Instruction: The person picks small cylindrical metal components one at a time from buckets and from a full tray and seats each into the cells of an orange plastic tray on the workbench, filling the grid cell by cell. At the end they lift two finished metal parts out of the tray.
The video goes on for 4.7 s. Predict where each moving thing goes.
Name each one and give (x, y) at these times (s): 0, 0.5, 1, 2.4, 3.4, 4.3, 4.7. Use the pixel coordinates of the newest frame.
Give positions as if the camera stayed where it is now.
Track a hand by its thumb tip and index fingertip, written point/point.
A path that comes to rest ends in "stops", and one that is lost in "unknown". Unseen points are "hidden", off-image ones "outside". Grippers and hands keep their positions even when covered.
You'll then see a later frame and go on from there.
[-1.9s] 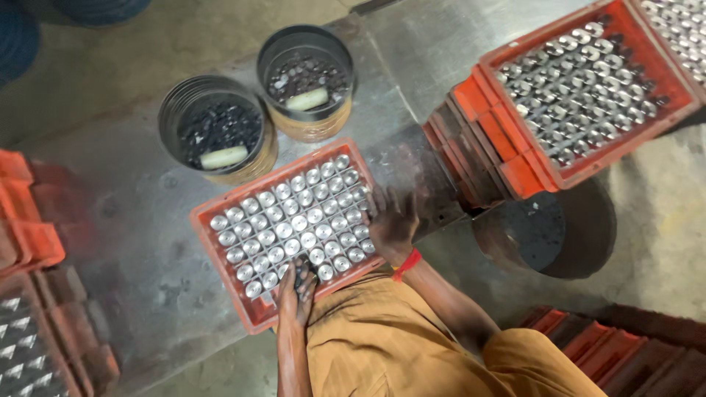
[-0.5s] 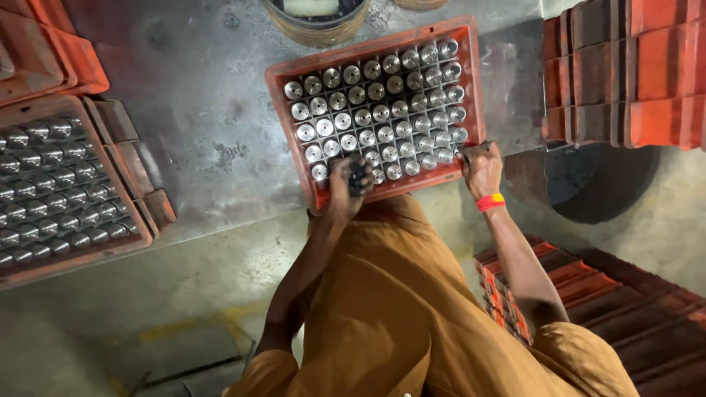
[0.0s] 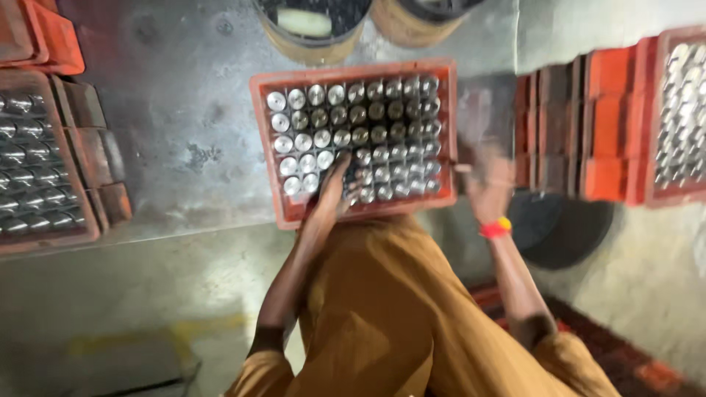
handful of small black parts: (352, 176) (372, 159) (368, 162) (378, 152) (381, 166) (382, 173) (379, 182)
left hand: (349, 156)/(356, 160) (365, 141)/(376, 150) (356, 144)/(372, 153) (378, 147)/(387, 144) (382, 150)/(388, 152) (387, 164)/(387, 149) (381, 167)/(386, 163)

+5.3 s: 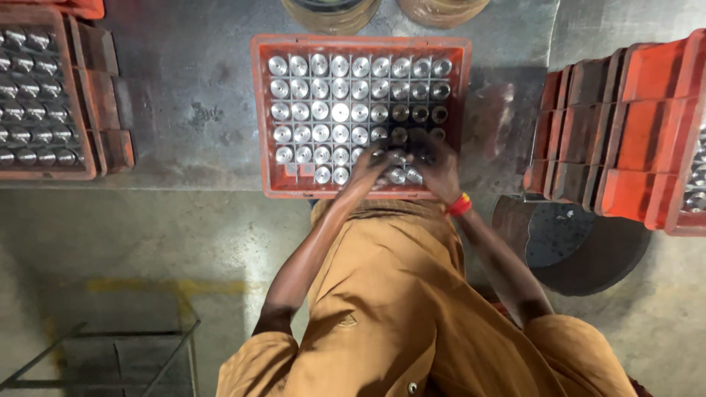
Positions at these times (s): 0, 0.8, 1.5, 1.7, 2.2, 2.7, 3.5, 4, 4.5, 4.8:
handful of small black parts: (383, 162) (386, 171) (378, 169) (393, 169) (357, 166) (363, 149) (361, 146) hidden hidden hidden
left hand: (389, 156)/(392, 147) (396, 167)/(400, 151) (379, 151)/(385, 152) (398, 159)/(406, 153) (356, 153)/(361, 149) (368, 139)/(370, 131) (365, 136)/(366, 122) (357, 141)/(355, 132) outside outside
right hand: (409, 156)/(415, 137) (411, 166)/(413, 157) (413, 183)/(417, 169) (402, 168)/(400, 160) (399, 64)/(399, 54) (374, 144)/(369, 134) (390, 124)/(391, 112) (406, 122)/(397, 112) (438, 118)/(440, 104) (433, 127)/(439, 111)

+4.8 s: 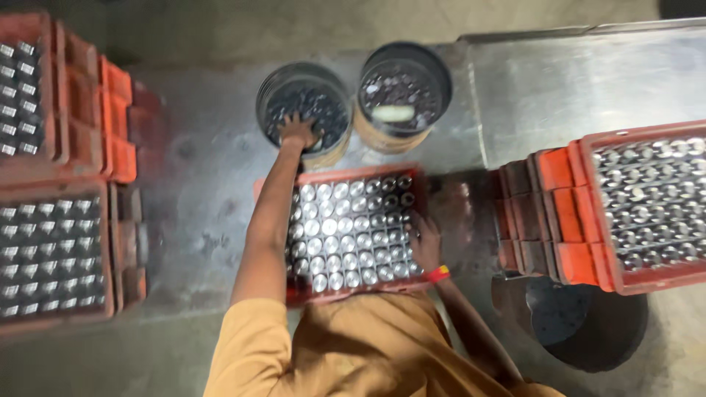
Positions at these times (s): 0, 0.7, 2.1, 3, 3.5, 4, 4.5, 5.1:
handful of small black parts: hidden hidden (292, 247) (355, 254) (350, 262) (330, 256) (344, 256) (350, 251)
left hand: (329, 129)/(316, 112) (322, 122)/(316, 111) (280, 230)/(288, 240) (344, 237)/(353, 240) (339, 243)/(347, 249) (324, 241)/(333, 245) (340, 235)/(350, 242) (347, 232)/(356, 239)
right hand: (409, 227)/(411, 213) (399, 223)/(402, 211) (398, 224)/(402, 213) (374, 244)/(377, 227) (375, 240)/(378, 222) (377, 239)/(389, 209) (384, 236)/(397, 203) (386, 236)/(398, 206)

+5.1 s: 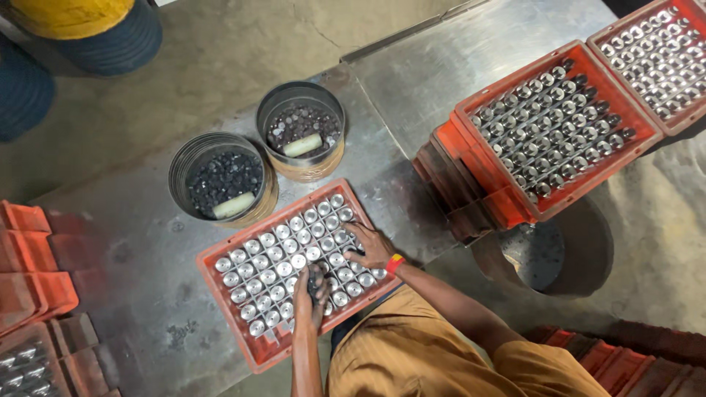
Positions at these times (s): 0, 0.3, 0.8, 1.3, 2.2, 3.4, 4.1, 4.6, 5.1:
handful of small black parts: (314, 283) (313, 283) (324, 296) (314, 298) (321, 299) (342, 297) (333, 303) (325, 310) (337, 309)
left hand: (305, 268)/(316, 271) (302, 268)/(314, 271) (320, 277)/(326, 269) (301, 283)/(310, 282) (311, 281)/(320, 280) (341, 285)/(345, 286) (324, 289)/(331, 286) (313, 296)/(319, 298) (338, 297)/(342, 293)
right hand: (343, 255)/(343, 224) (343, 255)/(342, 228) (330, 290)/(323, 275) (340, 270)/(336, 263) (348, 271)/(344, 264) (347, 291)/(340, 279) (355, 277)/(345, 266) (369, 289)/(364, 282) (362, 292)/(354, 278)

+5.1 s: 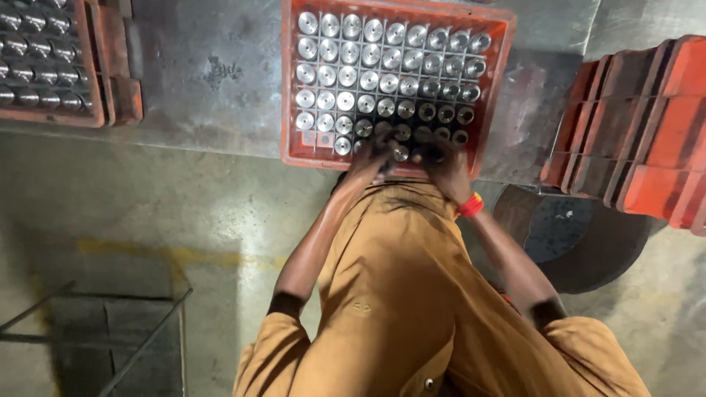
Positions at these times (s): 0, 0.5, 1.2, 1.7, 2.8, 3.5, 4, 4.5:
handful of small black parts: (382, 158) (373, 157) (366, 153) (361, 152) (367, 141) (364, 137) (372, 133) (365, 123)
left hand: (392, 147)/(396, 147) (369, 136)/(376, 142) (371, 131)/(377, 138) (362, 131)/(368, 135) (362, 120)/(371, 130) (360, 114)/(368, 120) (382, 116)/(380, 111) (361, 101)/(372, 113)
right hand: (419, 160)/(421, 141) (406, 159)/(402, 151) (399, 166)/(399, 151) (406, 137)/(406, 128) (406, 119)/(408, 105) (416, 91)/(408, 80) (416, 82)/(419, 71) (409, 73)/(416, 49)

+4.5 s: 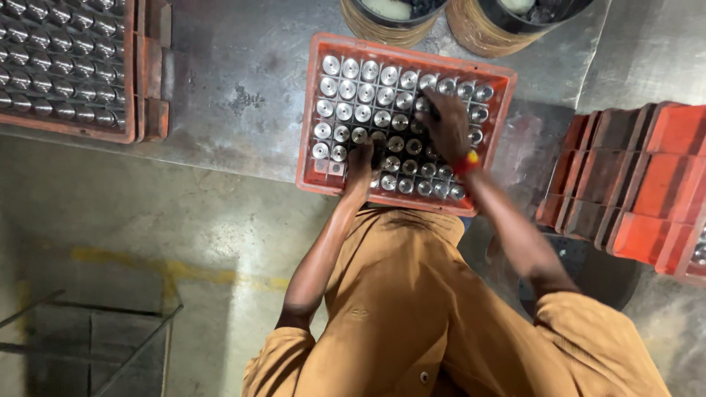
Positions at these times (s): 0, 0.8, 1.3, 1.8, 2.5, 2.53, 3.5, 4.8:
left hand: (372, 136)/(381, 147) (372, 143)/(379, 148) (370, 137)/(371, 140) (358, 132)/(358, 129) (415, 6)/outside (415, 7)/outside (411, 18)/outside outside
right hand: (418, 114)/(426, 94) (426, 83)/(420, 74) (390, 132)/(391, 123) (403, 84)/(403, 75) (463, 151)/(475, 138) (463, 150)/(475, 138) (462, 147)/(472, 134) (470, 147)/(476, 137)

